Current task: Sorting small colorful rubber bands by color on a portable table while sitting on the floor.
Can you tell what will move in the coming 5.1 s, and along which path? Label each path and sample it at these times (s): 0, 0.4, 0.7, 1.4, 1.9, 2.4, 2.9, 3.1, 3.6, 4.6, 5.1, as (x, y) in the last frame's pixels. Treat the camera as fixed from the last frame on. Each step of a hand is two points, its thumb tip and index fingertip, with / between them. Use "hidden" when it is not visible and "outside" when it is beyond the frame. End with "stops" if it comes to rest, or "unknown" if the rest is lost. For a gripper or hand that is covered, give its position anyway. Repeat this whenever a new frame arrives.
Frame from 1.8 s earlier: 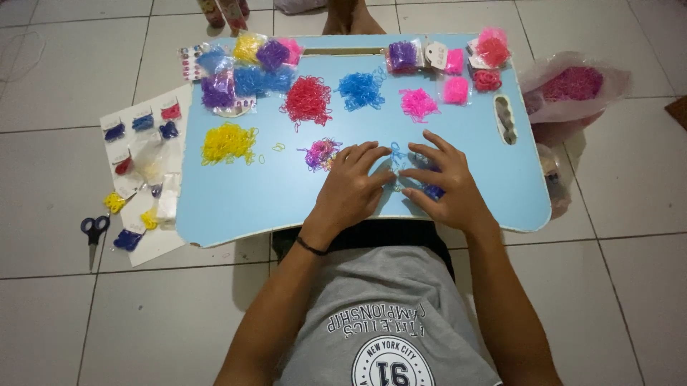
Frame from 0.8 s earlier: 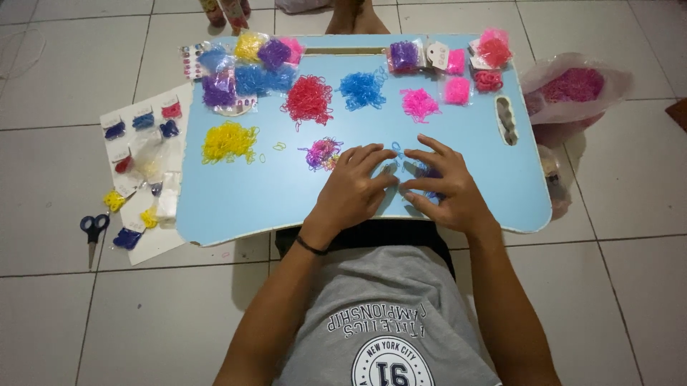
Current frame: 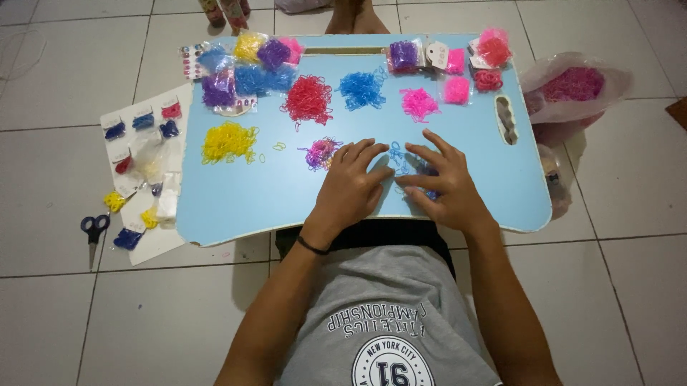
left hand: (377, 184)/(388, 173) (380, 179)/(384, 174) (384, 199)/(398, 193) (380, 186)/(397, 169) (380, 185)/(393, 173) (381, 189)/(393, 177) (381, 186)/(396, 160) (382, 189)/(399, 166) (385, 188)/(394, 176) (384, 191)/(397, 169) (383, 186)/(393, 171)
right hand: (408, 194)/(400, 185) (410, 190)/(402, 176) (415, 188)/(408, 179) (417, 196)/(404, 190) (413, 182)/(406, 166) (424, 177)/(413, 163) (427, 181)/(416, 172) (436, 173)/(424, 163) (434, 177)/(420, 166) (428, 186)/(415, 176) (421, 189)/(404, 172)

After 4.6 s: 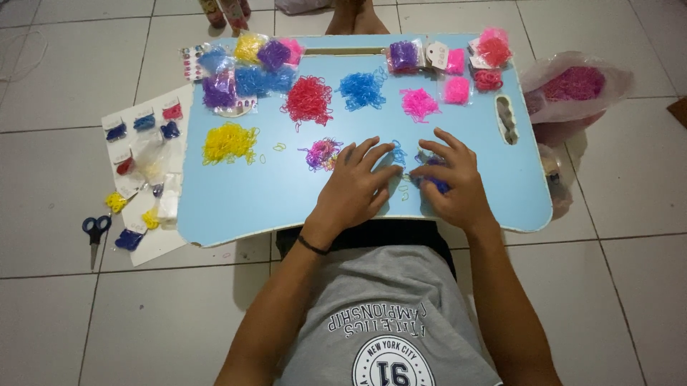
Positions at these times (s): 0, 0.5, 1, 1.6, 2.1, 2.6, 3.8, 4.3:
left hand: (384, 192)/(396, 170) (383, 186)/(392, 171) (382, 185)/(391, 165) (383, 188)/(392, 179) (385, 200)/(400, 184) (390, 195)/(403, 178) (382, 187)/(384, 177) (389, 197)/(390, 189)
right hand: (427, 186)/(414, 177) (420, 190)/(403, 173) (415, 191)/(403, 175) (431, 179)/(421, 176) (431, 178)/(422, 177) (432, 175)/(424, 174) (426, 186)/(409, 178) (424, 193)/(406, 188)

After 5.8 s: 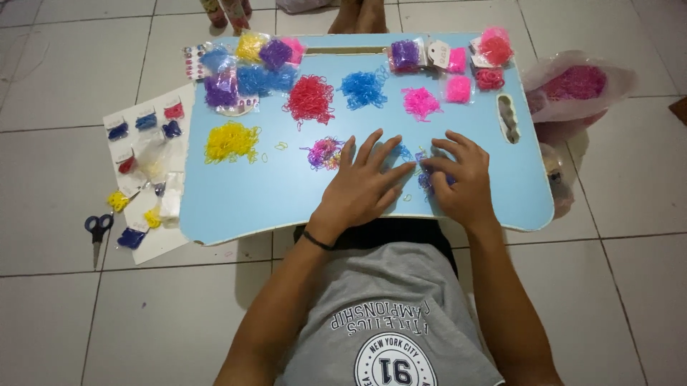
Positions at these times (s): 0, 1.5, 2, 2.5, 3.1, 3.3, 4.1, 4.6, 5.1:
left hand: (396, 190)/(411, 165) (404, 199)/(410, 179) (402, 197)/(406, 182) (402, 195)/(410, 173) (405, 199)/(411, 180) (403, 196)/(408, 182) (400, 185)/(396, 161) stops
right hand: (441, 174)/(424, 162) (437, 184)/(423, 180) (438, 183)/(427, 185) (441, 180)/(432, 184) (441, 177)/(432, 182) (440, 180)/(431, 184) (414, 178)/(411, 158) (426, 170)/(423, 149) (432, 172)/(423, 160)

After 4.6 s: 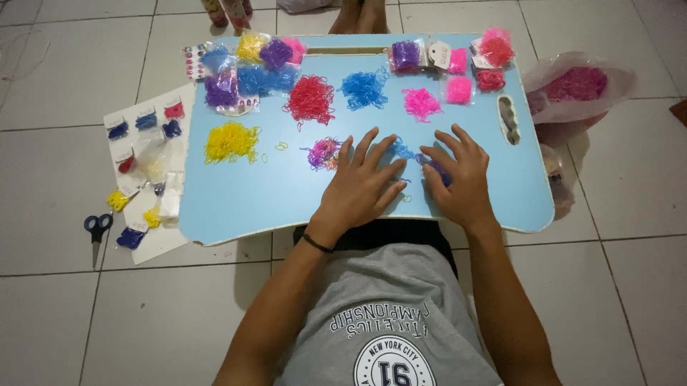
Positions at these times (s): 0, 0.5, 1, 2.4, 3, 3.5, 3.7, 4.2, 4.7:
left hand: (402, 186)/(401, 163) (400, 186)/(400, 163) (400, 192)/(408, 177) (398, 198)/(404, 186) (399, 198)/(408, 185) (398, 192)/(402, 178) (399, 190)/(401, 176) (397, 191)/(404, 174) (397, 192)/(400, 181)
right hand: (425, 170)/(423, 150) (432, 173)/(422, 161) (441, 173)/(427, 168) (428, 183)/(417, 176) (414, 184)/(414, 177) (422, 168)/(419, 152) (425, 167)/(424, 152) (422, 179)/(417, 172) (423, 183)/(417, 179)

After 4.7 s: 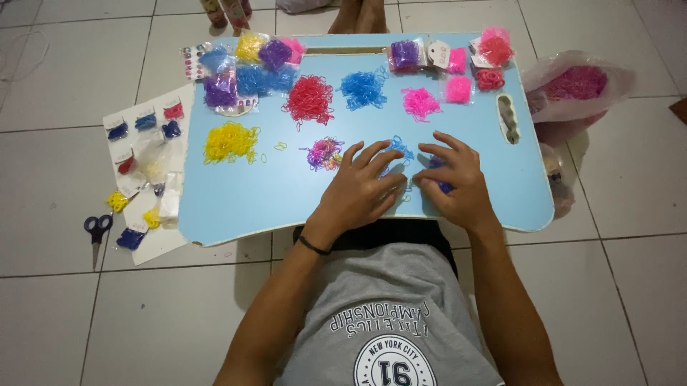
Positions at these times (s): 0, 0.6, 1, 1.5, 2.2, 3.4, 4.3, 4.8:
right hand: (423, 183)/(417, 179) (420, 183)/(421, 176) (428, 184)/(424, 175) (428, 183)/(417, 179) (429, 185)/(408, 176) (433, 180)/(418, 174) (447, 167)/(441, 146) (438, 165)/(439, 147)

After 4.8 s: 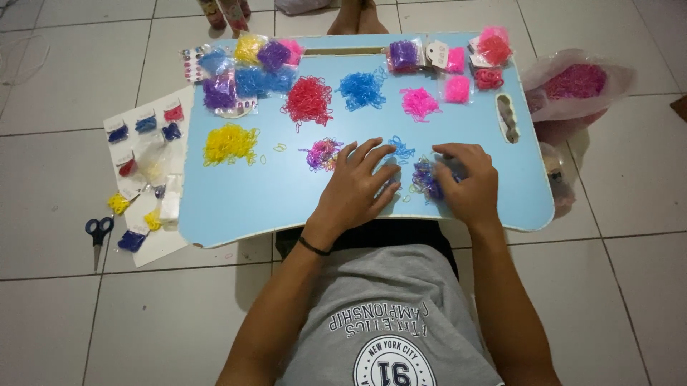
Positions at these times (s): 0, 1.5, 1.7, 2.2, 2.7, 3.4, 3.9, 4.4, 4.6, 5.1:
left hand: (395, 186)/(394, 170) (400, 194)/(401, 173) (401, 194)/(404, 172) (394, 187)/(398, 175) (391, 188)/(393, 179) (392, 194)/(403, 174) (396, 194)/(410, 170) (399, 191)/(404, 170) (399, 191)/(409, 166) (400, 189)/(400, 170)
right hand: (437, 165)/(437, 147) (425, 174)/(423, 165) (422, 177)/(422, 169) (421, 177)/(424, 169) (420, 174)/(422, 168) (421, 173)/(422, 166) (424, 168)/(428, 160) (427, 174)/(423, 166) stops

